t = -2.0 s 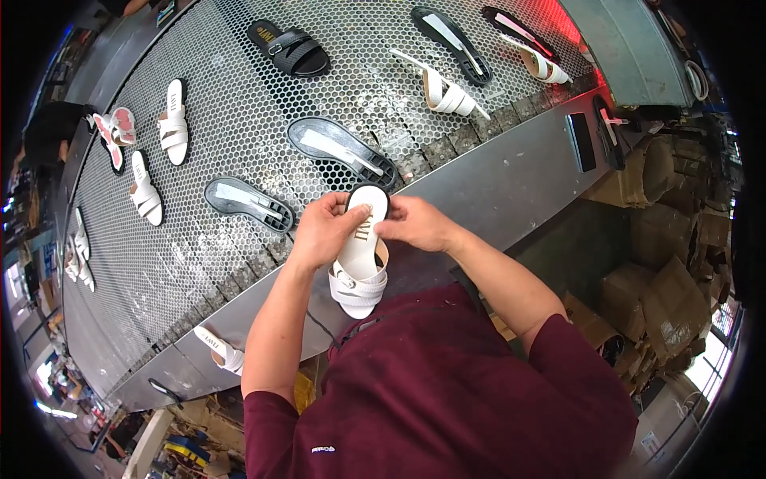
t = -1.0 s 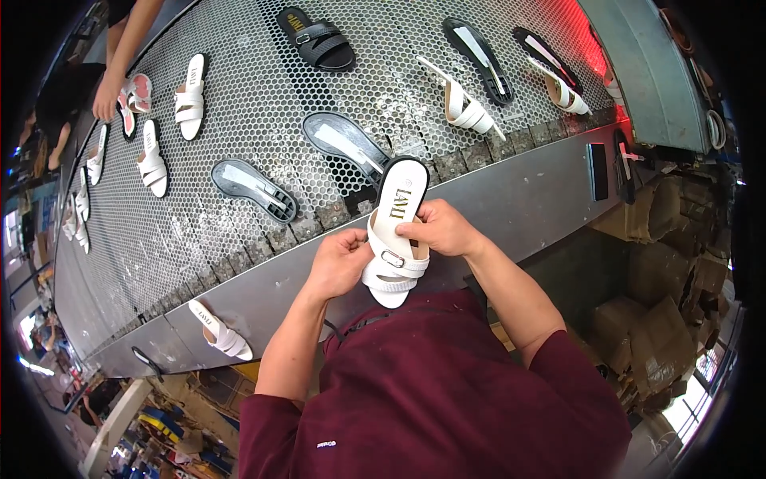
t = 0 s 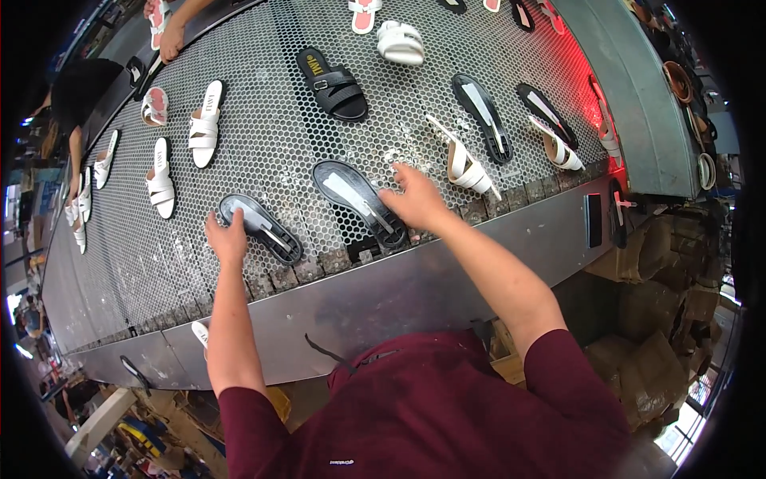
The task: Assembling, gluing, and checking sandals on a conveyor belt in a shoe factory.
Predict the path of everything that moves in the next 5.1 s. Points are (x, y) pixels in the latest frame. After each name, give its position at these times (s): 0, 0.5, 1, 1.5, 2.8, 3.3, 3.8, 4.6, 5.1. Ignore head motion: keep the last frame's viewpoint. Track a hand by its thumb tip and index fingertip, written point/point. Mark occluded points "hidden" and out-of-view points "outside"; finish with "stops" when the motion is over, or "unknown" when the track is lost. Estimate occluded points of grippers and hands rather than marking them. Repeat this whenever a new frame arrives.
black sandal sole: (260, 228) (270, 226) (285, 261) (410, 282) (449, 273) (455, 275) (451, 248) (478, 214) (487, 213)
white strappy sandal upper: (201, 334) (201, 334) (201, 334) (201, 334) (523, 260) (511, 255) (514, 251) (494, 247) (498, 244)
black sandal sole: (358, 201) (358, 191) (374, 203) (385, 204) stops
left hand: (239, 210)/(212, 213) (240, 198)/(218, 205) (224, 250)/(231, 245) (247, 329)/(215, 332) (414, 268)/(392, 255) (431, 267)/(413, 249) (433, 231)/(429, 222) (484, 223)/(466, 198) (486, 218)/(475, 200)
right hand: (384, 191)/(398, 163) (370, 223)/(378, 185) (389, 253)/(397, 201) (434, 291)/(436, 287) (509, 265)/(502, 259) (503, 270)/(497, 267) (506, 272)/(501, 267) (500, 267)/(496, 267) (503, 265)/(497, 264)

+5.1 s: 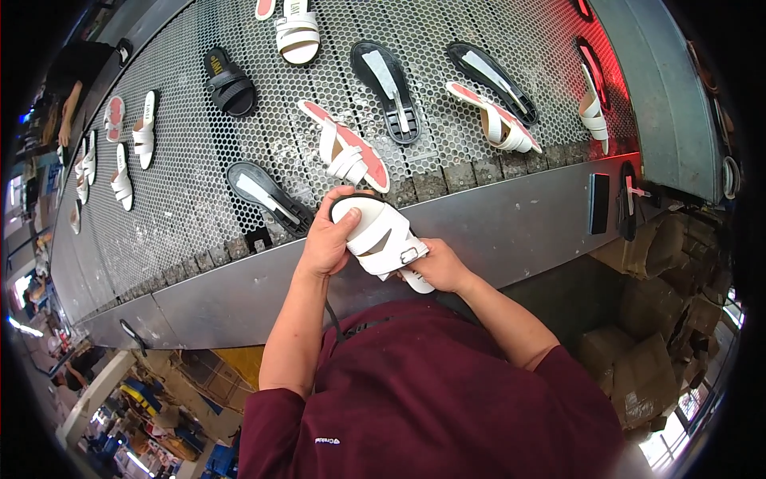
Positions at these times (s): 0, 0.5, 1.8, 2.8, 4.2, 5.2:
black sandal sole: (369, 204) (381, 208) (413, 222) (469, 232) (478, 216) (485, 206)
white strappy sandal upper: (383, 239) (384, 242) (397, 240) (430, 233) (462, 233) (480, 211)
left hand: (359, 211)/(352, 189) (362, 211)/(356, 191) (362, 228)/(358, 222) (454, 252)/(463, 215) (489, 230)/(480, 193) (471, 221)/(472, 220)
right hand: (400, 263)/(394, 260) (403, 263)/(398, 258) (452, 250)/(456, 243) (472, 253)/(466, 211) (507, 214)/(497, 194) (502, 212)/(490, 206)

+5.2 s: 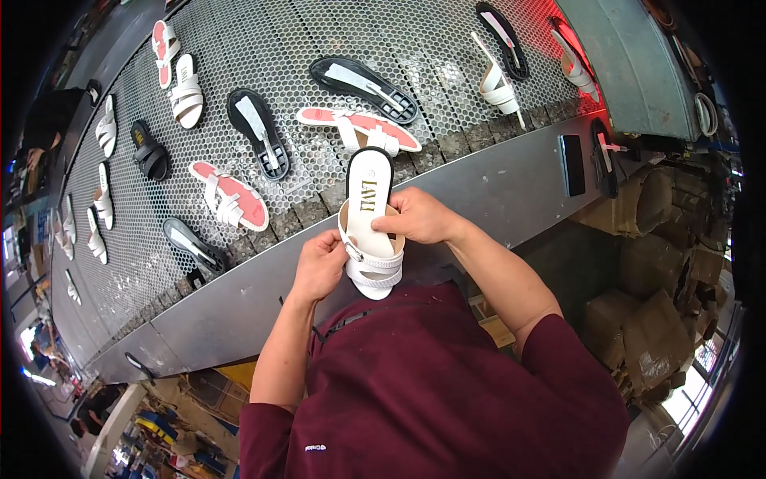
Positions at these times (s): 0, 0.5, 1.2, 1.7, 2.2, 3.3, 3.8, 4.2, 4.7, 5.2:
black sandal sole: (370, 220) (341, 212) (335, 194) hidden hidden hidden hidden hidden hidden hidden
white strappy sandal upper: (371, 225) (340, 212) (340, 191) (287, 15) stops
black sandal sole: (195, 245) (195, 245) (195, 245) (190, 236) (244, 279) (293, 275) (318, 269) (345, 226) (332, 199) (350, 182)
white strappy sandal upper: (229, 196) (229, 196) (229, 196) (229, 196) (229, 196) (337, 235) (405, 204) (407, 181) (386, 213) (383, 210)
left hand: (352, 240)/(357, 237) (328, 222)/(335, 220) (302, 229)/(303, 222) (221, 244)/(200, 253) (275, 294)/(260, 292) (357, 267)/(338, 250) (279, 259)/(260, 264) (291, 206)/(297, 197) (339, 201)/(322, 176) (356, 192)/(338, 173)
right hand: (376, 227)/(368, 222) (395, 235)/(382, 233) (376, 225)/(363, 213) (303, 146)/(309, 124) (294, 232)/(264, 190) (368, 247)/(356, 244) (423, 220)/(417, 217) (427, 204)/(419, 201) (408, 225)/(402, 228) (410, 227)/(402, 227)

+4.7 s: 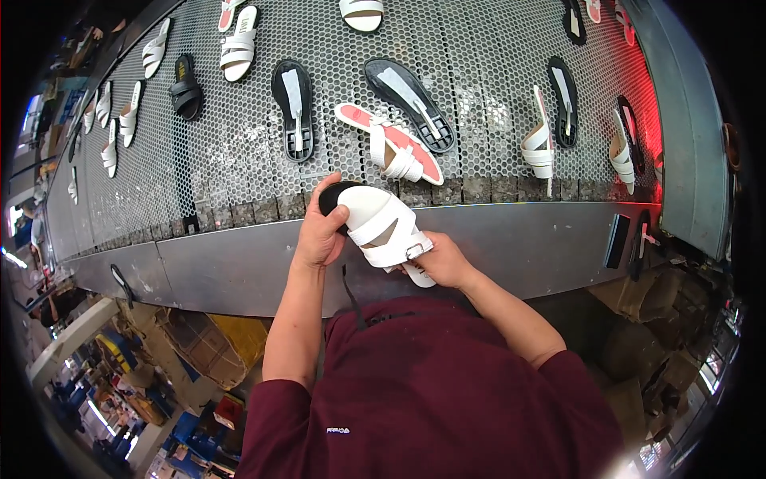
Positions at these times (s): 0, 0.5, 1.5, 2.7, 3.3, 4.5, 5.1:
black sandal sole: (339, 201) (363, 188) (392, 202) (447, 230) (452, 247) (536, 243) (525, 233)
white strappy sandal upper: (385, 232) (385, 228) (404, 238) (433, 246) (440, 244) (493, 244) (508, 237)
left hand: (343, 206)/(338, 175) (363, 202)/(354, 177) (386, 216)/(387, 207) (386, 230)/(380, 225) (466, 260)/(474, 234) (490, 265)/(497, 232) (505, 217)/(492, 214)
right hand: (404, 251)/(397, 252) (406, 252)/(399, 250) (420, 255)/(417, 252) (465, 244)/(469, 247) (480, 258)/(483, 238) (503, 253)/(501, 226) (519, 222)/(511, 206)

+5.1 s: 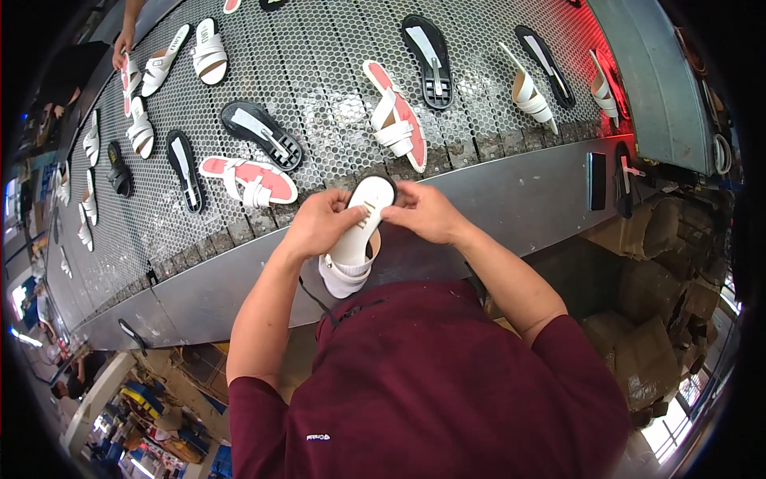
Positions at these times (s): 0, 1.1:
black sandal sole: (361, 231) (382, 211)
white strappy sandal upper: (356, 237) (384, 216)
left hand: (364, 213)/(358, 212) (365, 227)/(371, 228)
right hand: (383, 212)/(382, 196) (401, 225)/(389, 214)

